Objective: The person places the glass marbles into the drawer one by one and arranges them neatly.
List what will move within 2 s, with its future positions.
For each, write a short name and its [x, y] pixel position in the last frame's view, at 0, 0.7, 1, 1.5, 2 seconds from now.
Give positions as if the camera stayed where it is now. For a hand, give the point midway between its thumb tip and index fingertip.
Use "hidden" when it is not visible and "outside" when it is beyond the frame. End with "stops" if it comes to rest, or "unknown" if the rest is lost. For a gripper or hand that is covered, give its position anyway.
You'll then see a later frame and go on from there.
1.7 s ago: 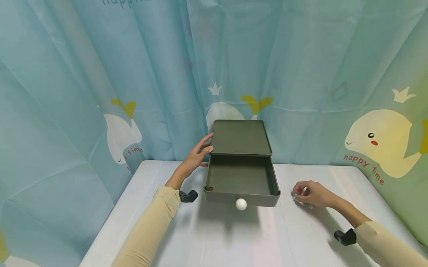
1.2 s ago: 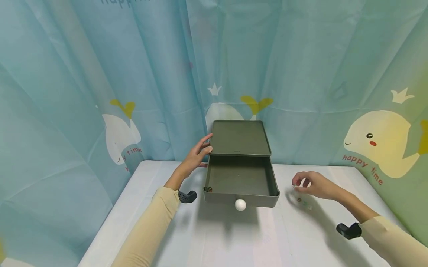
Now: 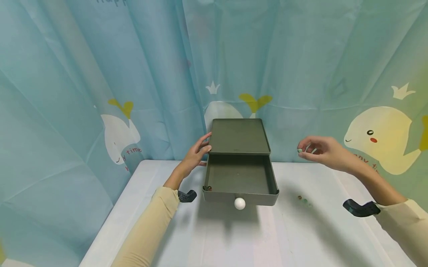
green glass marble: [300, 151] [298, 145] [295, 144] [285, 142] [268, 143]
right hand: [301, 155] [300, 149] [297, 148] [287, 147] [269, 146]

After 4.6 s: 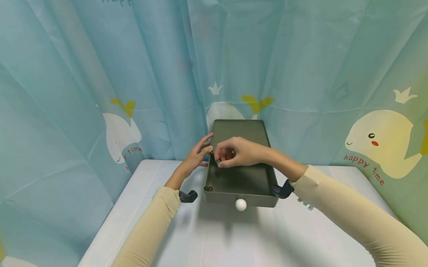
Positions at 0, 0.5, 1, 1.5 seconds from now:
green glass marble: [219, 162] [210, 188] stops
right hand: [218, 165] [217, 163] [219, 161] [225, 158]

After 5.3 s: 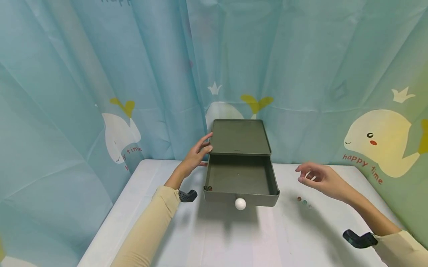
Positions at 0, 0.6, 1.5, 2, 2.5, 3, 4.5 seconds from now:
right hand: [299, 178] [299, 189] [300, 199] [300, 202] stops

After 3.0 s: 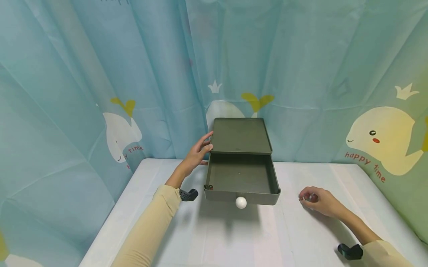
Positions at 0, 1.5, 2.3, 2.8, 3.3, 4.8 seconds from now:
red-brown glass marble: [301, 199] [301, 199] [303, 194] [303, 188] [303, 183] [310, 160]
right hand: [301, 202] [301, 202] [303, 197] [303, 191] [304, 186] [311, 165]

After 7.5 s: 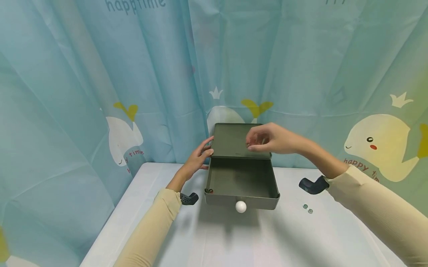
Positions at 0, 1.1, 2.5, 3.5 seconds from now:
red-brown glass marble: [248, 145] [218, 159] [214, 189] [214, 189]
right hand: [249, 149] [219, 163] [216, 166] [228, 165]

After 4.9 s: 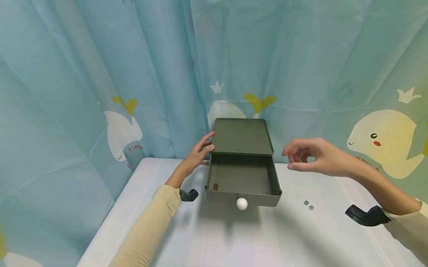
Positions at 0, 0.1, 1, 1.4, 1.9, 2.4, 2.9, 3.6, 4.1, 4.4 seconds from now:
right hand: [288, 164] [290, 165] [308, 174] [311, 177] [313, 182] [312, 186] [311, 189] [308, 197] [306, 202] [306, 204]

